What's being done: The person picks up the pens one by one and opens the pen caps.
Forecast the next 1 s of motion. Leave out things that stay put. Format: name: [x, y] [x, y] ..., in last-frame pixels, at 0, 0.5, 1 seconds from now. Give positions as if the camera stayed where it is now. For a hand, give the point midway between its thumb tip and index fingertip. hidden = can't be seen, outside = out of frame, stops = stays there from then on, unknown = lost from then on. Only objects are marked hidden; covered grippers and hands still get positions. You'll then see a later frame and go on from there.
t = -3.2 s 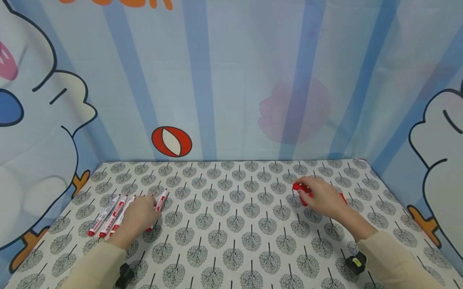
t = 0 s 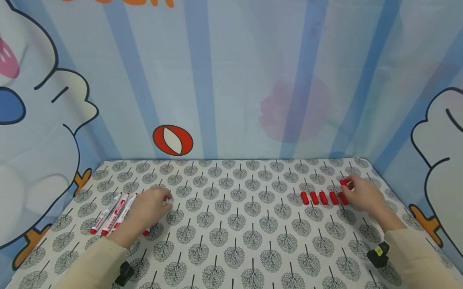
red pen cap: [345, 183] [353, 189] [353, 194]
left hand: [175, 198] [182, 199] [192, 199]
right hand: [334, 182] [342, 189] [343, 193]

